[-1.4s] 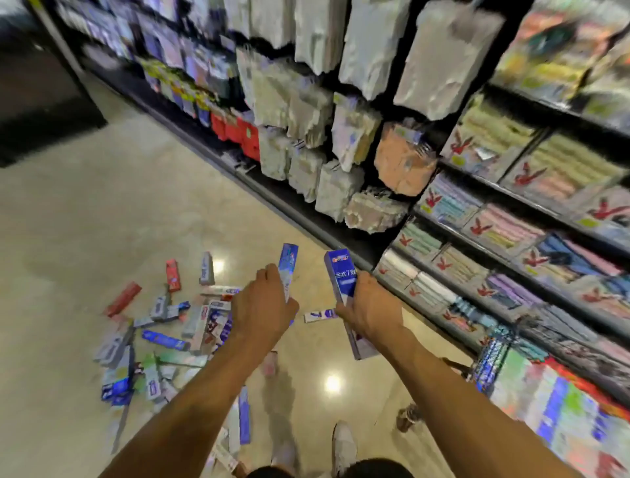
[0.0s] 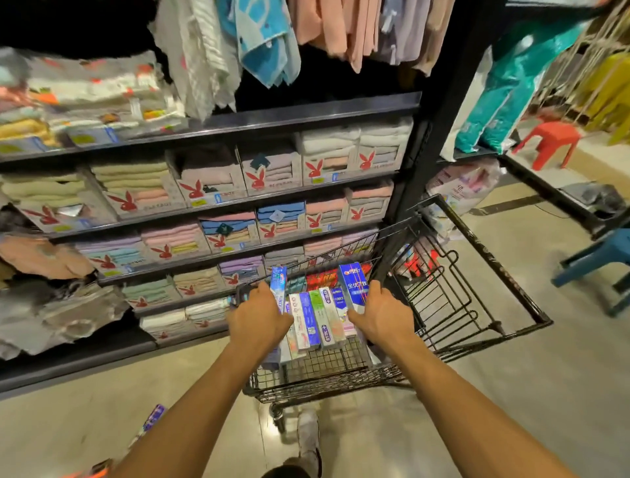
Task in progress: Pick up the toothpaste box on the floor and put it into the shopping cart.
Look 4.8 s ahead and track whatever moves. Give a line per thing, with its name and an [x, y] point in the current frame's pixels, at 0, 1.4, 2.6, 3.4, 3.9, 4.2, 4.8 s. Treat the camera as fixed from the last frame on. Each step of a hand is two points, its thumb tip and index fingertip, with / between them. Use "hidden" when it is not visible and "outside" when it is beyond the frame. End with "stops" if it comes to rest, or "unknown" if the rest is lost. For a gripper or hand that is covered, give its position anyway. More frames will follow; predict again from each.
light blue toothpaste box: [278, 296] [288, 315] [279, 319] stops
dark blue Crest toothpaste box: [360, 306] [341, 307] stops
left hand: [290, 313]/[268, 295] [291, 313]/[285, 310] [246, 284]/[221, 280] outside outside outside outside
right hand: [347, 308]/[371, 294] [334, 305]/[345, 300] [270, 257]/[263, 241] outside/[4, 477] outside outside [84, 441]/[72, 421]

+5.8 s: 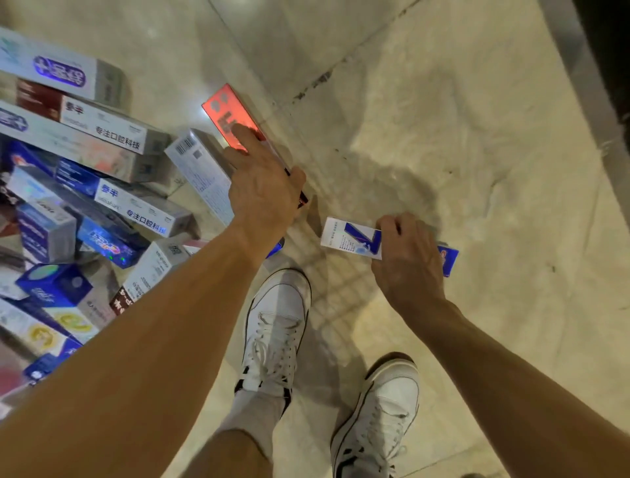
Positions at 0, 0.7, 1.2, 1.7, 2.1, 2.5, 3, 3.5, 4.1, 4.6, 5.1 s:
shiny red-orange toothpaste box with portrait: [252, 144] [248, 103] hidden hidden hidden hidden hidden hidden outside outside outside
white and blue toothpaste box with large 7: [388, 246] outside hidden hidden hidden hidden hidden hidden outside outside outside
right hand: [382, 251]/[387, 234] outside unknown

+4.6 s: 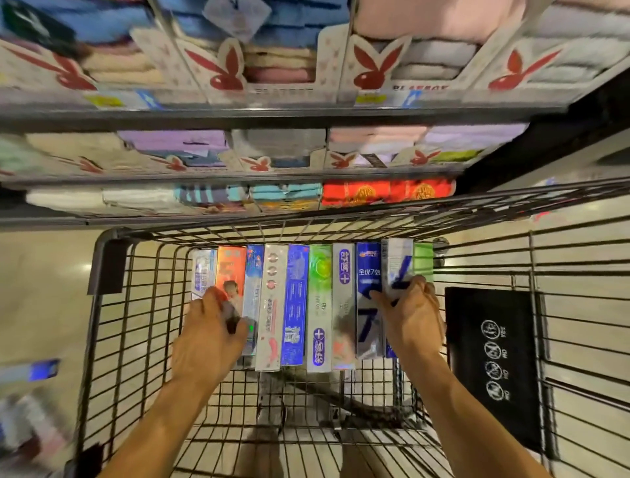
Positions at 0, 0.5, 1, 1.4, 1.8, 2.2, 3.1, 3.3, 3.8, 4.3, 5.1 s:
shiny red-orange toothpaste box with portrait: [228, 298] [220, 309] stops
left hand: [246, 317]/[216, 294] [260, 329]/[242, 284] unknown
right hand: [374, 289]/[405, 287] [394, 294]/[426, 278] unknown

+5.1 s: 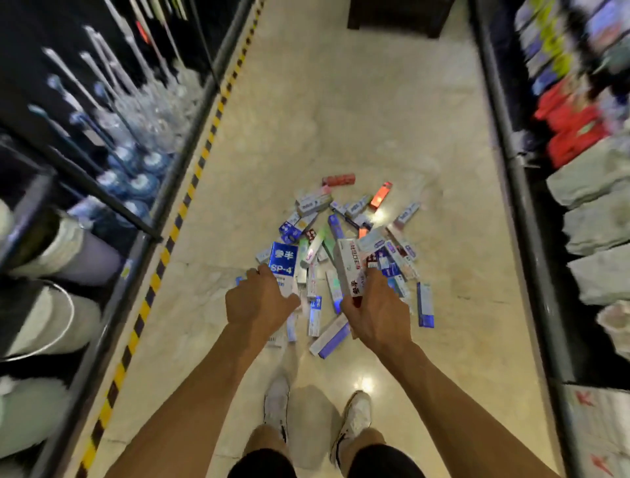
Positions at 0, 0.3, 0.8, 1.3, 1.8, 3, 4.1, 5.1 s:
blue and white SP-4 toothpaste box: [280, 291] [324, 246] [541, 329] hidden hidden outside hidden hidden
white and dark red toothpaste box: [351, 277] [426, 247] outside hidden hidden outside outside hidden
left hand: [296, 294]/[265, 276] [354, 247]/[314, 222] [591, 375]/[547, 288] unknown
right hand: [346, 296]/[364, 281] [420, 266]/[450, 252] outside unknown

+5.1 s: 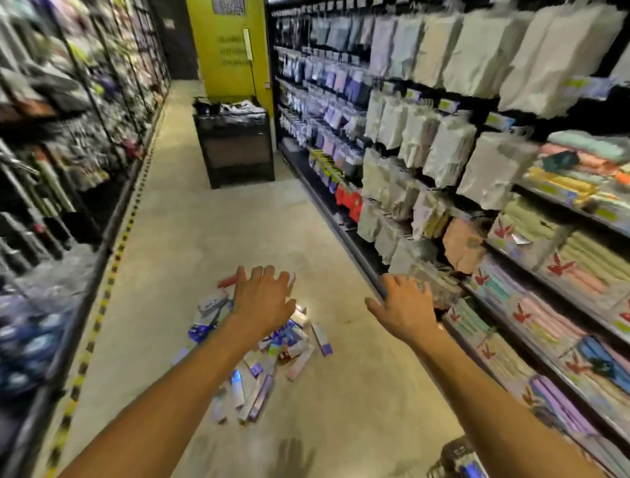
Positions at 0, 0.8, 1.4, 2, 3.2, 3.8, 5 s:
pink and white toothpaste box: [300, 363] [300, 363] [300, 363] [303, 359] [301, 246] [308, 199] [461, 333]
silver and blue toothpaste box: [322, 338] [322, 338] [322, 338] [320, 335] [324, 244] [344, 198] [514, 415]
left hand: [295, 300]/[285, 277] [291, 259]/[284, 255] [303, 339]/[293, 328] [307, 364]/[300, 357] [308, 244]/[293, 239] [319, 194]/[302, 189] [491, 355]/[487, 321]
right hand: [365, 297]/[380, 280] [320, 258]/[327, 249] [317, 323]/[323, 315] [318, 342]/[325, 333] [324, 250]/[332, 243] [339, 202]/[353, 198] [501, 409]/[546, 456]

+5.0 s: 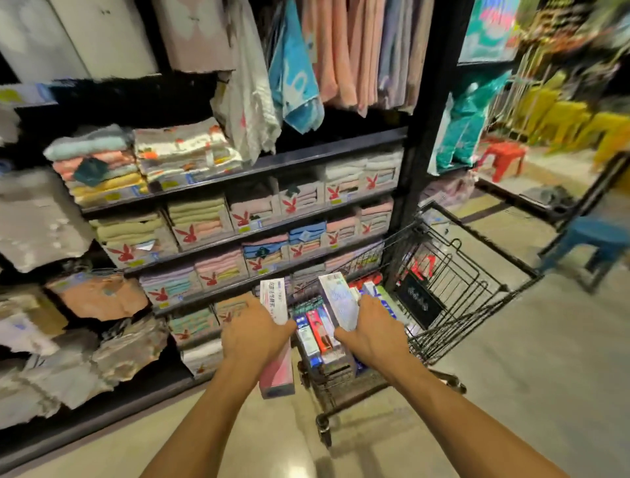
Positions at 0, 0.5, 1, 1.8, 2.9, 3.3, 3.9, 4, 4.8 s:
pink and white toothpaste box: [276, 337] [363, 294] [370, 269] [375, 293] [393, 258] hidden hidden hidden hidden
silver and blue toothpaste box: [345, 320] [429, 282] [416, 263] [389, 290] [408, 254] hidden hidden hidden hidden
left hand: [293, 318]/[258, 310] [373, 282]/[343, 278] [375, 264]/[356, 267] [379, 292]/[363, 293] [373, 240]/[358, 237] [323, 226]/[313, 224] [186, 451]/[139, 469] outside unknown
right hand: [334, 327]/[359, 311] [415, 289]/[437, 283] [412, 274]/[424, 266] [388, 298]/[393, 292] [389, 233]/[387, 229] [348, 210]/[341, 206] [218, 356]/[198, 336] [181, 415]/[158, 388] outside

